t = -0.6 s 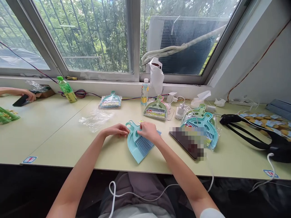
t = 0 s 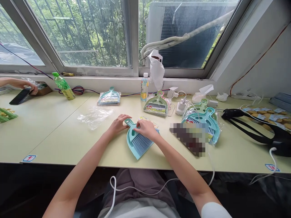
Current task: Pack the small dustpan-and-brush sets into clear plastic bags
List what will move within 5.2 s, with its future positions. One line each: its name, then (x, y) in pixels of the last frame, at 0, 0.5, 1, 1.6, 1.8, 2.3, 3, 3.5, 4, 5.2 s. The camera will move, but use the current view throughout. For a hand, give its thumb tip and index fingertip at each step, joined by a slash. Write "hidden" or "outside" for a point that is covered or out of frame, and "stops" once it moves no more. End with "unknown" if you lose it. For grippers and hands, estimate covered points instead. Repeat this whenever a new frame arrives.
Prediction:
teal dustpan: (139, 141) (137, 139) (138, 138) (139, 129) (135, 119) (124, 111) (128, 113) (129, 115) (138, 113) (140, 111)
small teal hand brush: (140, 140) (137, 139) (138, 138) (138, 129) (136, 121) (126, 111) (129, 114) (131, 116) (139, 112) (141, 110)
colorful paper label card: (155, 127) (155, 127) (155, 127) (147, 126) (146, 125) (141, 124) (143, 131) (144, 118) (144, 114) (143, 114)
left hand: (130, 125)/(132, 119) (130, 124)/(135, 124) (129, 125)/(135, 125) (135, 125)/(138, 121) (129, 119)/(132, 116) (121, 113)/(120, 110) (124, 115)/(122, 110) (129, 118)/(126, 112) (137, 114)/(134, 112) (126, 108)/(130, 110)
right hand: (135, 129)/(138, 128) (134, 127)/(137, 127) (135, 127)/(137, 127) (139, 116)/(142, 119) (153, 109)/(150, 108) (141, 127)/(138, 120) (143, 131)/(137, 122) (146, 114)/(144, 115) (148, 113)/(148, 117) (146, 114)/(146, 114)

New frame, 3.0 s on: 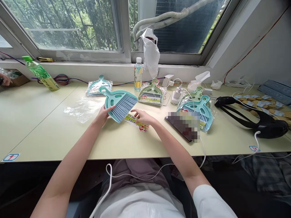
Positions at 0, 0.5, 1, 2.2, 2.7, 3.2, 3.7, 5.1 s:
teal dustpan: (120, 104) (122, 106) (131, 103) (133, 101) (132, 104) (130, 106) (127, 107) (129, 104)
small teal hand brush: (121, 105) (123, 106) (132, 102) (134, 100) (132, 104) (131, 106) (128, 107) (131, 103)
colorful paper label card: (136, 122) (138, 108) (138, 104) (139, 103) (136, 106) (134, 107) (131, 108) (135, 105)
clear plastic bag: (83, 110) (83, 110) (83, 110) (83, 110) (97, 111) (95, 113) (107, 102) (113, 109)
left hand: (116, 106)/(114, 101) (122, 109)/(118, 103) (130, 105)/(127, 102) (117, 99)/(122, 101) (112, 106)/(113, 111) (108, 111)/(114, 107) (106, 104)/(111, 101) (106, 98)/(104, 98)
right hand: (137, 122)/(131, 113) (139, 104)/(138, 105) (142, 103)/(142, 108) (139, 105)/(140, 105) (137, 106)/(138, 106) (137, 107)/(136, 106) (133, 108)/(133, 107) (138, 105)/(137, 104)

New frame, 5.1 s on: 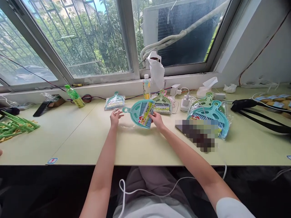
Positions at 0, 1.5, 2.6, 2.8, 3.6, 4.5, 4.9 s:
clear plastic bag: (127, 119) (134, 106) (139, 109) stops
left hand: (121, 110)/(119, 110) (130, 110)/(130, 107) (144, 119)/(140, 110) (143, 119)/(139, 110) (141, 116)/(139, 109) (143, 118)/(138, 109) (143, 119)/(137, 108)
right hand: (148, 114)/(147, 113) (148, 114)/(148, 113) (150, 116)/(155, 110) (149, 116)/(158, 108) (144, 117)/(146, 111) (149, 114)/(150, 108) (148, 115)/(149, 108)

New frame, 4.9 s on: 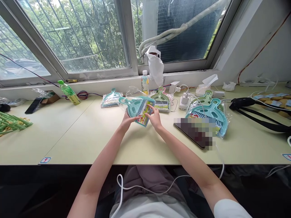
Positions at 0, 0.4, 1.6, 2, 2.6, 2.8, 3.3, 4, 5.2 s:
teal dustpan: (139, 110) (140, 109) (144, 105) (145, 106) (144, 105) (144, 106) (144, 105) (143, 104) (140, 111)
small teal hand brush: (140, 109) (140, 109) (145, 105) (145, 106) (144, 105) (144, 106) (144, 105) (143, 104) (140, 110)
clear plastic bag: (138, 108) (139, 107) (145, 105) (145, 106) (144, 105) (144, 106) (144, 106) (143, 105) (140, 111)
left hand: (141, 117)/(135, 106) (140, 117)/(138, 108) (142, 113)/(144, 110) (141, 113)/(140, 110) (141, 113)/(138, 108) (141, 112)/(138, 109) (140, 112)/(138, 109) (141, 114)/(137, 108) (135, 120)/(137, 115)
right hand: (146, 113)/(147, 106) (149, 110)/(155, 106) (150, 108)/(152, 107) (149, 109)/(151, 109) (149, 109)/(151, 110) (150, 110)/(152, 110) (149, 109)/(151, 110) (149, 109)/(150, 109) (153, 108)/(148, 108)

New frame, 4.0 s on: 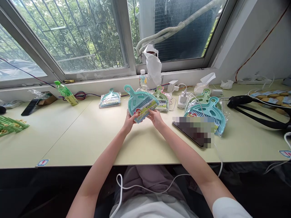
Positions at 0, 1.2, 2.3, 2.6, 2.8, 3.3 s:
teal dustpan: (141, 104) (138, 111) (142, 104) (138, 104) (138, 105) (149, 109)
small teal hand brush: (141, 104) (138, 110) (142, 105) (138, 105) (138, 106) (149, 110)
colorful paper label card: (145, 109) (140, 115) (142, 110) (138, 111) (138, 112) (150, 115)
clear plastic bag: (141, 105) (138, 111) (142, 105) (138, 105) (138, 107) (149, 110)
left hand: (139, 114)/(135, 108) (134, 120)/(135, 115) (133, 110)/(136, 110) (128, 109)/(121, 103) (128, 110)/(127, 109) (139, 116)/(137, 117)
right hand: (148, 109)/(148, 109) (151, 108)/(147, 108) (153, 108)/(154, 106) (149, 110)/(151, 106) (147, 112)/(150, 107) (157, 115)/(158, 112)

